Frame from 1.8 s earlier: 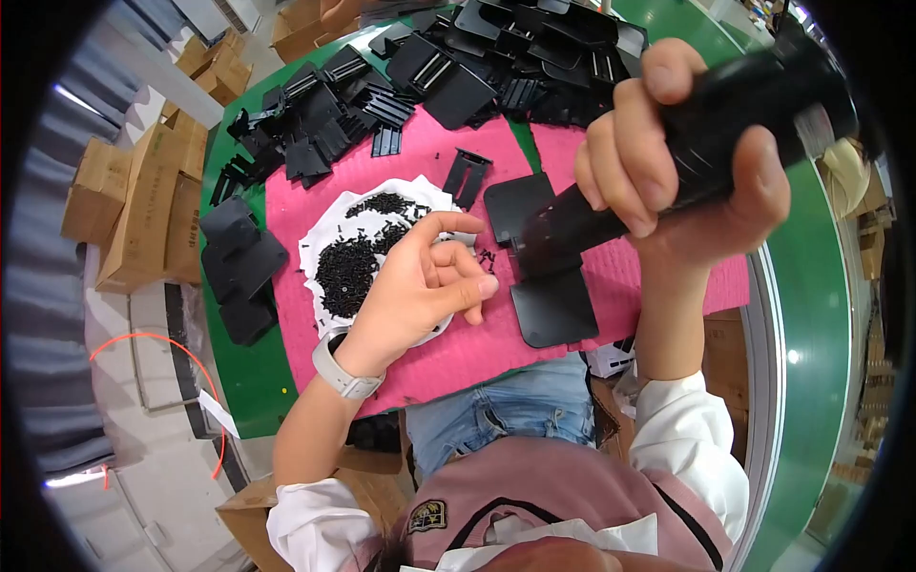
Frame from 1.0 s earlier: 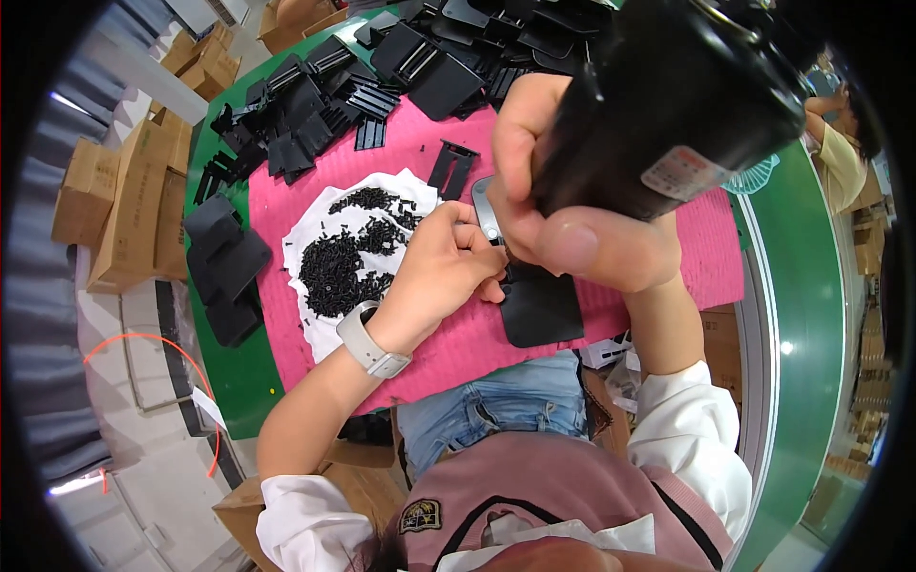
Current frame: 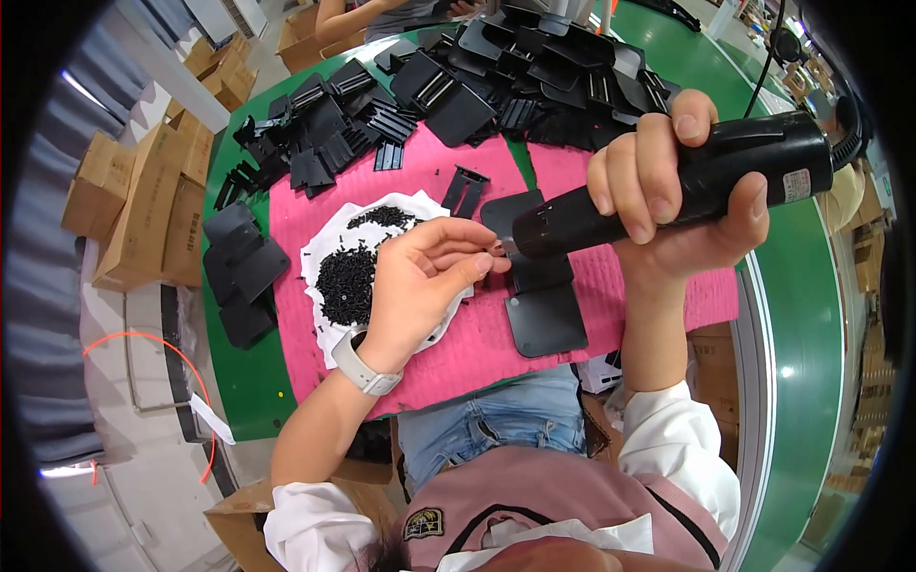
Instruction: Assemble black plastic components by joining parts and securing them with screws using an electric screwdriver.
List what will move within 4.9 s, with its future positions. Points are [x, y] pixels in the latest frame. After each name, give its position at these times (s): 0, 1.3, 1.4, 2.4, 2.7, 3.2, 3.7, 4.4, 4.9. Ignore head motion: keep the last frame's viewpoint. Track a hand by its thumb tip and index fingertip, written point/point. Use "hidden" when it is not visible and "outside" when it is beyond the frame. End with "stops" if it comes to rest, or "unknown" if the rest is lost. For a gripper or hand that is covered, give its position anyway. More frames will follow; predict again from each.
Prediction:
black electric screwdriver: [684, 182] [674, 147] [679, 146] [685, 152] [687, 148] [598, 158] [650, 169] stops
black plastic two-plate base: [535, 275] [534, 271] [535, 272] [534, 269] [534, 268] [529, 292] [497, 201] [206, 546] hidden
left hand: [487, 257]/[486, 233] [513, 291]/[507, 249] [515, 291]/[508, 249] unknown
right hand: [780, 191]/[696, 118] [625, 187]/[598, 160] [626, 184]/[597, 158] [655, 190]/[614, 169] [631, 194]/[599, 153] [578, 146]/[604, 101] [535, 255]/[494, 204] [508, 267]/[496, 253] [457, 132]/[483, 86]

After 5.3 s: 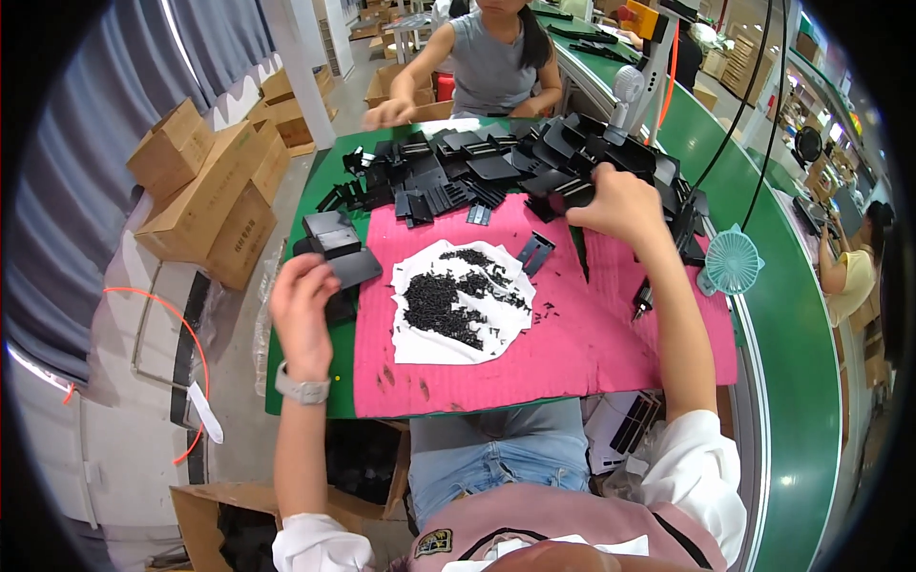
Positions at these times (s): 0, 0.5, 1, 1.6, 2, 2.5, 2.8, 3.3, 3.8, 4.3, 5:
black electric screwdriver: [681, 236] [681, 236] [681, 236] [681, 236] [681, 236] [681, 236] [681, 236] [681, 236] [681, 236] [667, 256] [671, 206]
black plastic two-plate base: [568, 190] [435, 230] [438, 238] [467, 251] [479, 265] [484, 267] [531, 292] [597, 303] [579, 307] stops
small black ribbed cover plate: [479, 214] [479, 214] [485, 203] [480, 262] [486, 268] [490, 270] [529, 295] [602, 304] [578, 308] [585, 306] hidden
left hand: [320, 269]/[318, 258] [426, 225]/[431, 213] [410, 227]/[434, 217] [455, 255]/[465, 236] [467, 274]/[475, 253] [472, 269]/[476, 250] [509, 288]/[521, 272] [548, 312]/[545, 305] [523, 267]/[517, 267] [524, 271]/[535, 272] [543, 277]/[554, 284]
right hand: [582, 214]/[606, 182] [490, 235]/[481, 203] [503, 204]/[491, 195] [492, 255]/[477, 239] [493, 259]/[487, 244] [489, 257]/[482, 205] [539, 281]/[544, 224] [608, 292]/[629, 247] [585, 299]/[598, 266] [654, 241]/[687, 245] [727, 200]/[656, 138]

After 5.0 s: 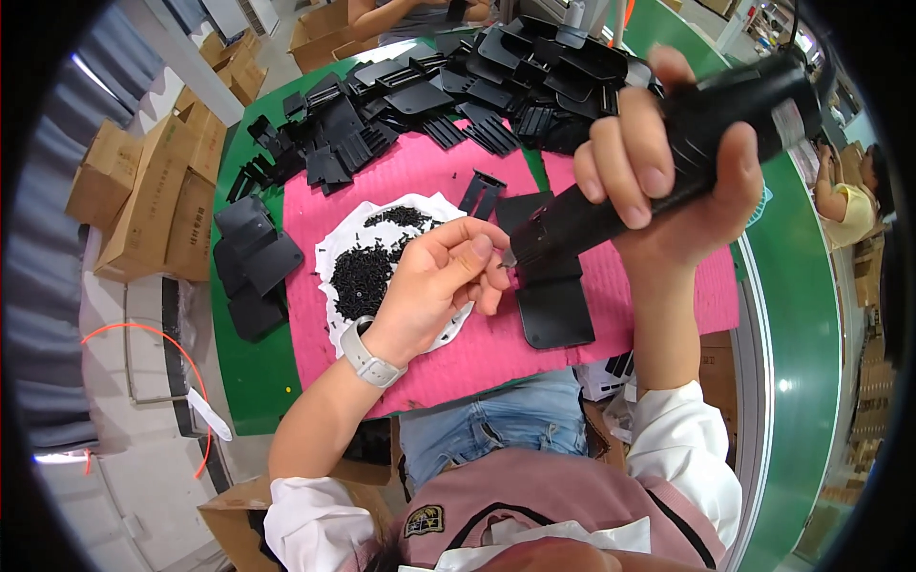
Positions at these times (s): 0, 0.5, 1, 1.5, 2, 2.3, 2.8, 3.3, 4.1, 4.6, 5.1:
black electric screwdriver: [684, 157] [684, 181] [698, 178] [689, 171] [677, 178] [666, 183] [665, 184] [683, 206] [641, 194] [659, 211] [663, 226]
left hand: [486, 241]/[505, 244] [493, 252]/[496, 247] [501, 240]/[511, 228] [525, 263]/[503, 240] [524, 265]/[505, 247] [524, 265]/[505, 247] [525, 267]/[502, 248] [444, 191]/[507, 208] [503, 257]/[510, 258] [511, 273]/[504, 263] [515, 270]/[509, 262]
right hand: [767, 145]/[638, 31] [762, 161]/[700, 104] [748, 142]/[683, 94] [582, 171]/[565, 142] [562, 192]/[552, 155] [554, 207]/[546, 167] [544, 233]/[538, 190] [777, 225]/[705, 148] [763, 185]/[709, 130] [787, 207]/[739, 144] [788, 221]/[734, 155]

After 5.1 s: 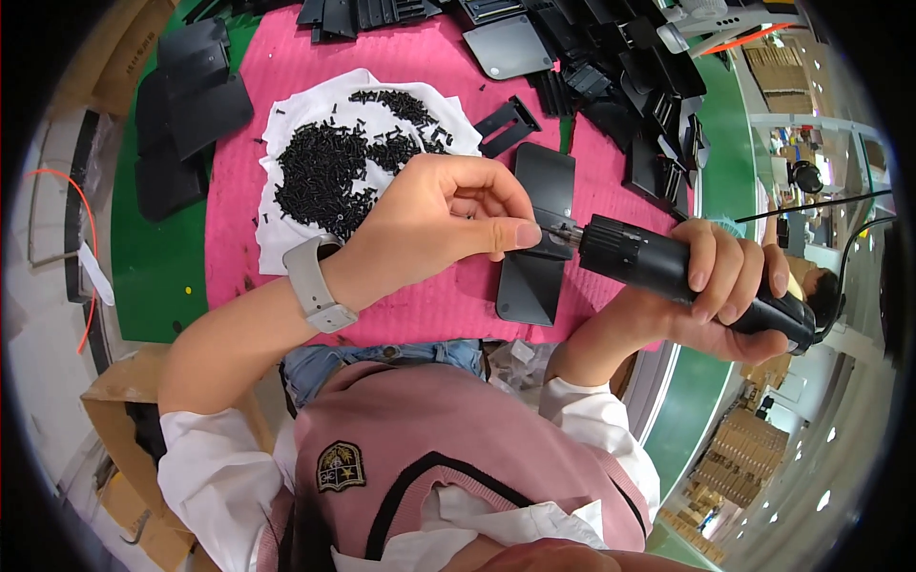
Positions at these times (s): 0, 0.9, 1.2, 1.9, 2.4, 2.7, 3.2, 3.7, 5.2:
black electric screwdriver: [684, 275] [726, 269] [720, 266] [724, 267] [644, 180] [689, 212] stops
black plastic two-plate base: [538, 243] [536, 235] [535, 236] [533, 233] [527, 227] [563, 165] [487, 174] [49, 343] hidden
black plastic two-plate base: [497, 17] [497, 17] [497, 17] [497, 17] [497, 17] [497, 17] [497, 17] [497, 17] [437, 105]
small black screw: [544, 230] [593, 242] [604, 235] hidden hidden hidden hidden hidden hidden
left hand: [529, 238]/[522, 223] [514, 274]/[526, 203] [503, 265]/[529, 207] [501, 263]/[528, 206] [510, 271]/[572, 241] [576, 184]/[593, 107] [514, 197]/[526, 135] unknown
right hand: [784, 354]/[786, 287] [789, 309]/[765, 229] [767, 295]/[741, 220] [720, 285]/[708, 219] [644, 170]/[675, 140] [589, 244]/[646, 189] [527, 274]/[525, 254] [551, 191]/[541, 156] [540, 100]/[561, 103]

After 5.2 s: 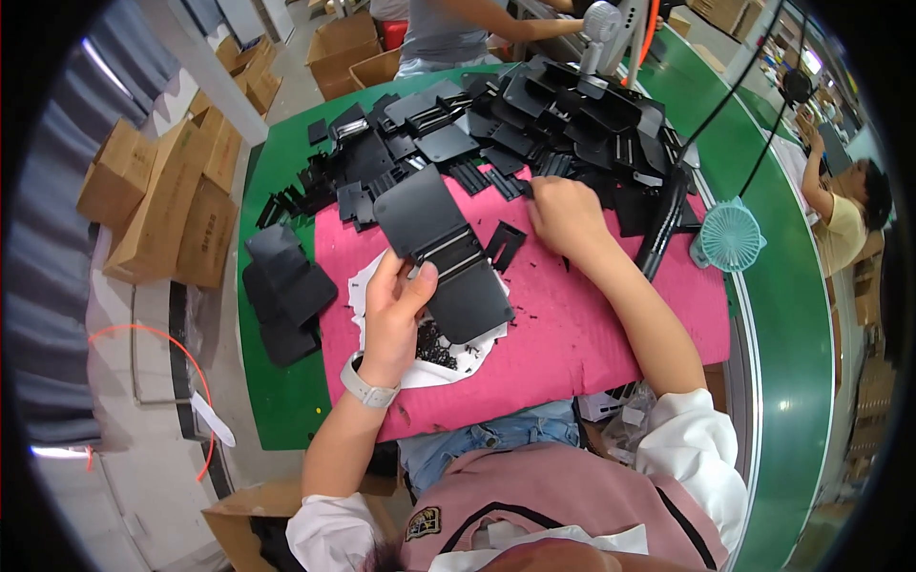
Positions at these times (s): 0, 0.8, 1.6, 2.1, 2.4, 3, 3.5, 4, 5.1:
black electric screwdriver: [663, 226] [663, 226] [663, 226] [663, 226] [656, 237] [681, 224] [677, 262] [677, 256] [649, 239]
black plastic two-plate base: [445, 255] [461, 275] [587, 291] [563, 300] [564, 297] [564, 297] [564, 297] [564, 297] [561, 315]
small black ribbed cover plate: [527, 190] [480, 278] [597, 289] [568, 297] stops
left hand: [430, 264]/[432, 231] [464, 292]/[459, 247] [512, 322]/[516, 299] [488, 279]/[483, 280] [450, 266]/[457, 289] [515, 298]/[524, 301] [514, 311]/[519, 303] [524, 322]/[526, 292] [547, 301]/[533, 282]
right hand: [530, 204]/[545, 198] [494, 272]/[478, 256] [604, 275]/[611, 231] [576, 285]/[589, 245] [648, 221]/[681, 215] [713, 201]/[655, 150] [752, 272]/[697, 200] [746, 262]/[692, 199] [604, 285]/[601, 235]

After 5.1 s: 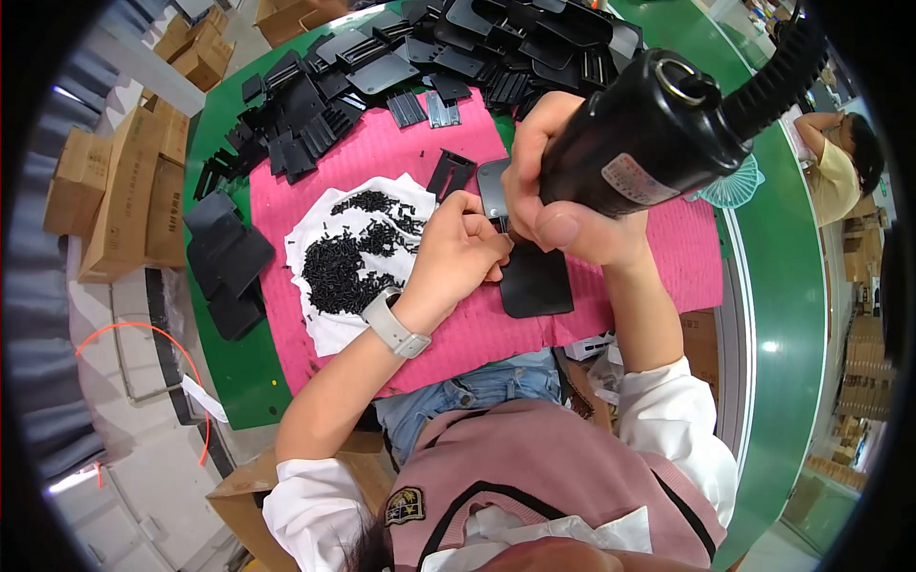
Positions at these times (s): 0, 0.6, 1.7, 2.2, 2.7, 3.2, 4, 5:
black electric screwdriver: [623, 150] [704, 173] [721, 161] [692, 144] [700, 147] [696, 146] [697, 144] [671, 182]
black plastic two-plate base: [527, 255] [523, 235] [529, 233] [527, 234] [527, 234] [526, 233] [524, 232] [504, 223]
small black ribbed cover plate: [527, 234] [527, 234] [541, 228] [539, 228] [540, 229] [541, 227] [540, 229] [489, 283]
left hand: [510, 239]/[492, 218] [472, 236]/[470, 210] [519, 270]/[496, 208] [509, 260]/[497, 216] [508, 258]/[499, 221] [509, 257]/[497, 221] [508, 258]/[506, 213] [490, 284]/[477, 197]
right hand: [562, 221]/[558, 155] [767, 183]/[683, 101] [740, 168]/[687, 112] [637, 159]/[620, 132] [642, 163]/[622, 135] [645, 164]/[616, 126] [668, 169]/[624, 103] [550, 271]/[518, 227]

